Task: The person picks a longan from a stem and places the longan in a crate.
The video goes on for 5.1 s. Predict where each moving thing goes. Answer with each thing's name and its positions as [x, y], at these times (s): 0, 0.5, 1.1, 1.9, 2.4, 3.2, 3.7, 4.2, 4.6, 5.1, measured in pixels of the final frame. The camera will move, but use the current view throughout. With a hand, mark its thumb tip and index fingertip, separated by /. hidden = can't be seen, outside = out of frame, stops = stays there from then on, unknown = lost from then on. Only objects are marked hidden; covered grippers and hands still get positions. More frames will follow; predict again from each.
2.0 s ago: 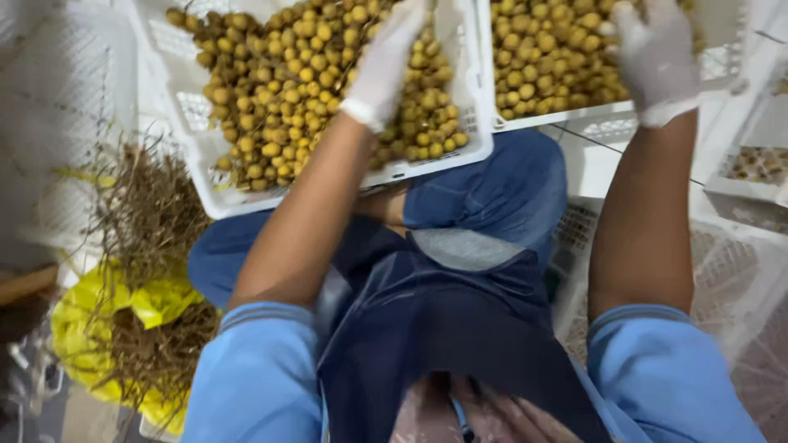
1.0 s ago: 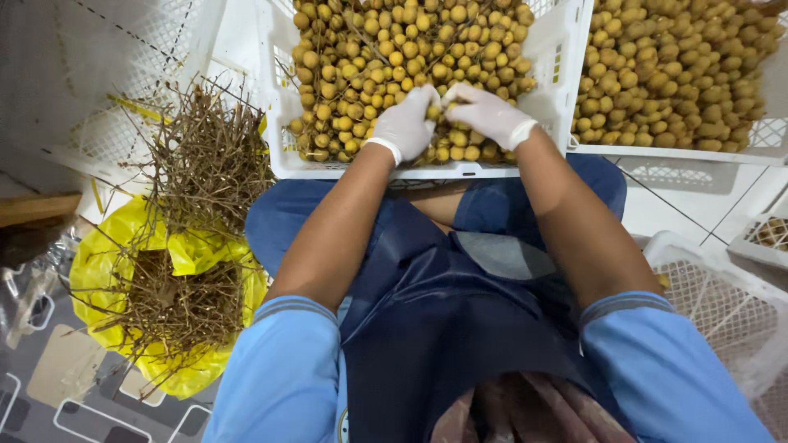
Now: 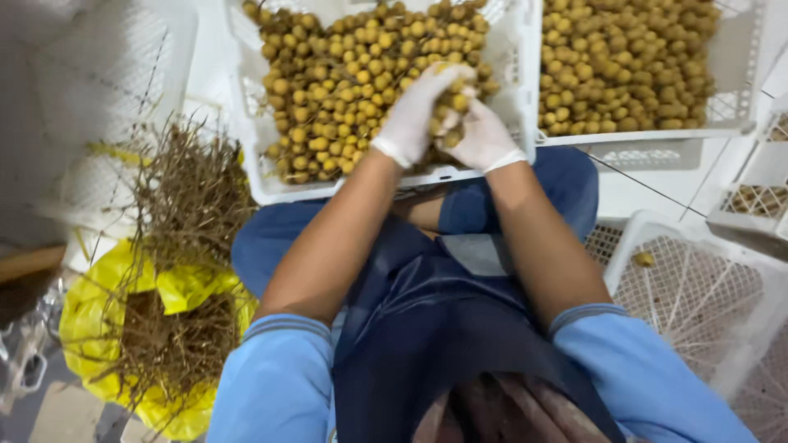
bunch of longans: [451, 108] [452, 115] [383, 113] [413, 130] [419, 134] [409, 128] [385, 122] [372, 110] [437, 85] [604, 97]
left hand: [457, 71]/[471, 68] [428, 56]/[432, 39] [362, 86]/[384, 69] [418, 116]/[436, 94] [421, 114]/[431, 111] [406, 101]/[411, 94] [361, 93]/[381, 81] [347, 87]/[372, 68] [413, 62]/[435, 54] [612, 68]/[612, 72]
right hand: [459, 88]/[440, 91] [463, 88]/[440, 74] [397, 84]/[374, 82] [431, 114]/[439, 136] [435, 117]/[448, 129] [457, 115]/[441, 102] [472, 128]/[465, 89] [396, 124]/[403, 123] [520, 80]/[521, 85] [646, 83]/[646, 87]

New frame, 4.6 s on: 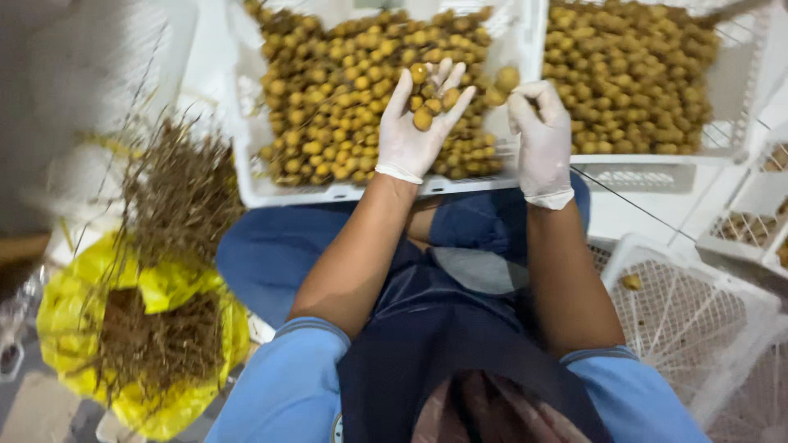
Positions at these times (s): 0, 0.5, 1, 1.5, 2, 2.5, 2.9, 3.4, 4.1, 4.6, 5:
bunch of longans: [430, 98] [596, 119] [592, 121] [603, 117] [479, 142] [385, 158] [385, 167] [403, 165] [410, 171] [460, 164] [447, 153]
left hand: [406, 74]/[429, 67] [607, 91]/[607, 94] [604, 91]/[609, 99] [625, 94]/[619, 105] [484, 121]/[498, 125] [375, 131]/[383, 126] [375, 139]/[385, 131] [396, 130]/[401, 120] [402, 149]/[401, 145] [455, 140]/[454, 140] [452, 130]/[449, 127]
right hand: [513, 100]/[514, 104] [639, 108]/[639, 113] [640, 110]/[637, 114] [630, 115]/[635, 116] [527, 113]/[520, 118] [392, 170]/[400, 157] [402, 164]/[410, 162] [408, 165]/[414, 159] [420, 178]/[428, 181] [473, 156]/[476, 158] [486, 148]/[488, 150]

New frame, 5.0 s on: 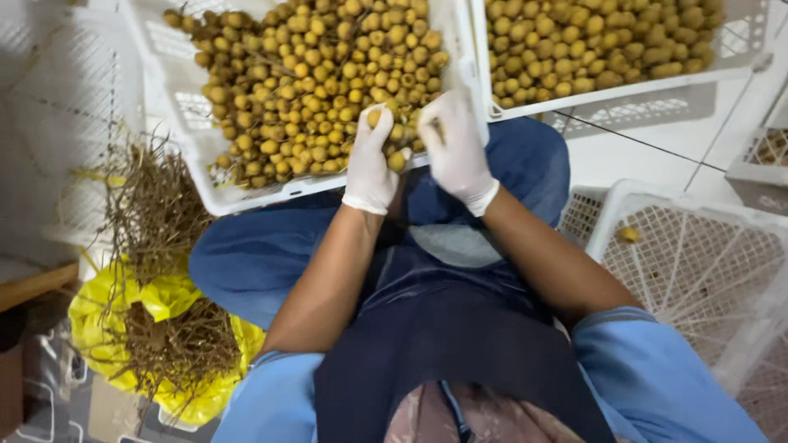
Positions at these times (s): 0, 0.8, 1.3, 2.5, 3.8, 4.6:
small longan sprig: hidden hidden hidden hidden [326, 79] [316, 175]
left hand: [389, 110]/[387, 107] outside [274, 88]/[276, 73] [311, 93]/[311, 75] [320, 74]/[323, 64] [310, 160]/[318, 157]
right hand: [419, 126]/[421, 128] [601, 31]/outside [373, 40]/[376, 14] [353, 47]/[351, 43] [317, 83]/[318, 63] [310, 198]/[305, 179]

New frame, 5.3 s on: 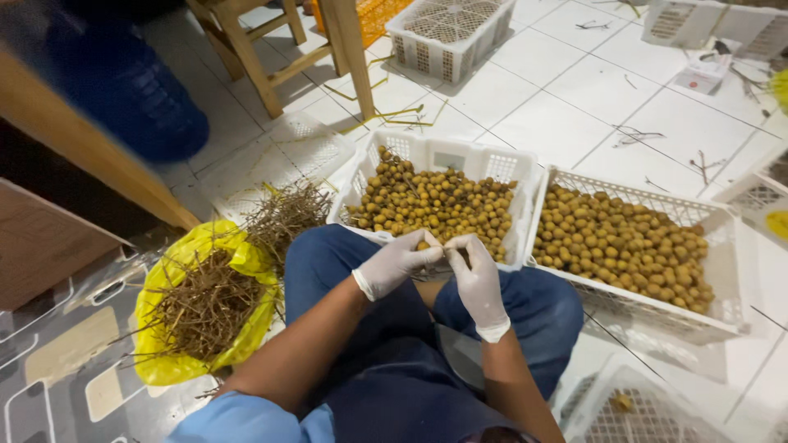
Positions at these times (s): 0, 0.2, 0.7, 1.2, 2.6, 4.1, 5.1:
small longan sprig: [433, 250] [498, 234] [482, 246] [511, 244] hidden hidden hidden
left hand: [447, 251]/[441, 250] [442, 232]/[439, 238] [467, 180]/[469, 176] [545, 247]/[543, 232] [430, 223]/[433, 214] [412, 195]/[420, 193] [477, 202]/[476, 205]
right hand: [450, 248]/[449, 249] [487, 215]/[485, 223] [490, 224]/[483, 221] [517, 263]/[529, 263] [449, 228]/[451, 218] [480, 189]/[476, 189] [497, 202]/[503, 191]

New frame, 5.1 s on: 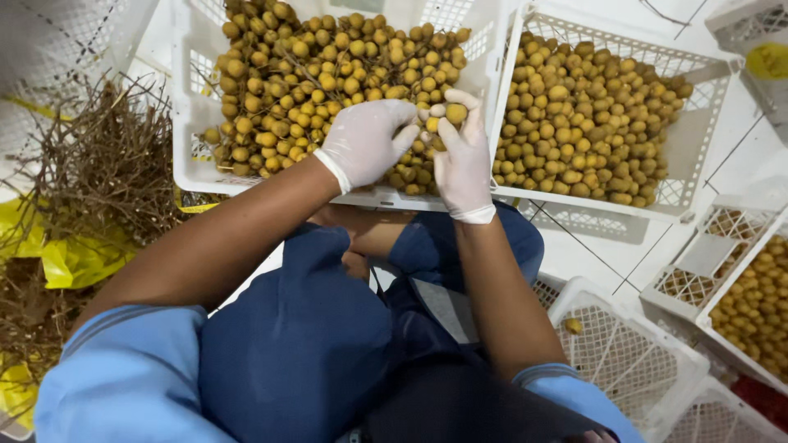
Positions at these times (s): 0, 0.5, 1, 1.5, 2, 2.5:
small cluster of longans: [443, 123] [526, 119] [569, 124] [481, 192] hidden hidden
left hand: [415, 128]/[412, 128] [360, 121]/[356, 115] [303, 61]/[299, 67] [473, 212]/[511, 164] [318, 110]/[314, 82] [345, 62]/[339, 35]
right hand: [445, 117]/[454, 94] [526, 119]/[543, 95] [587, 128]/[577, 110] [502, 167]/[487, 162] [483, 48]/[483, 38] [350, 54]/[355, 41]

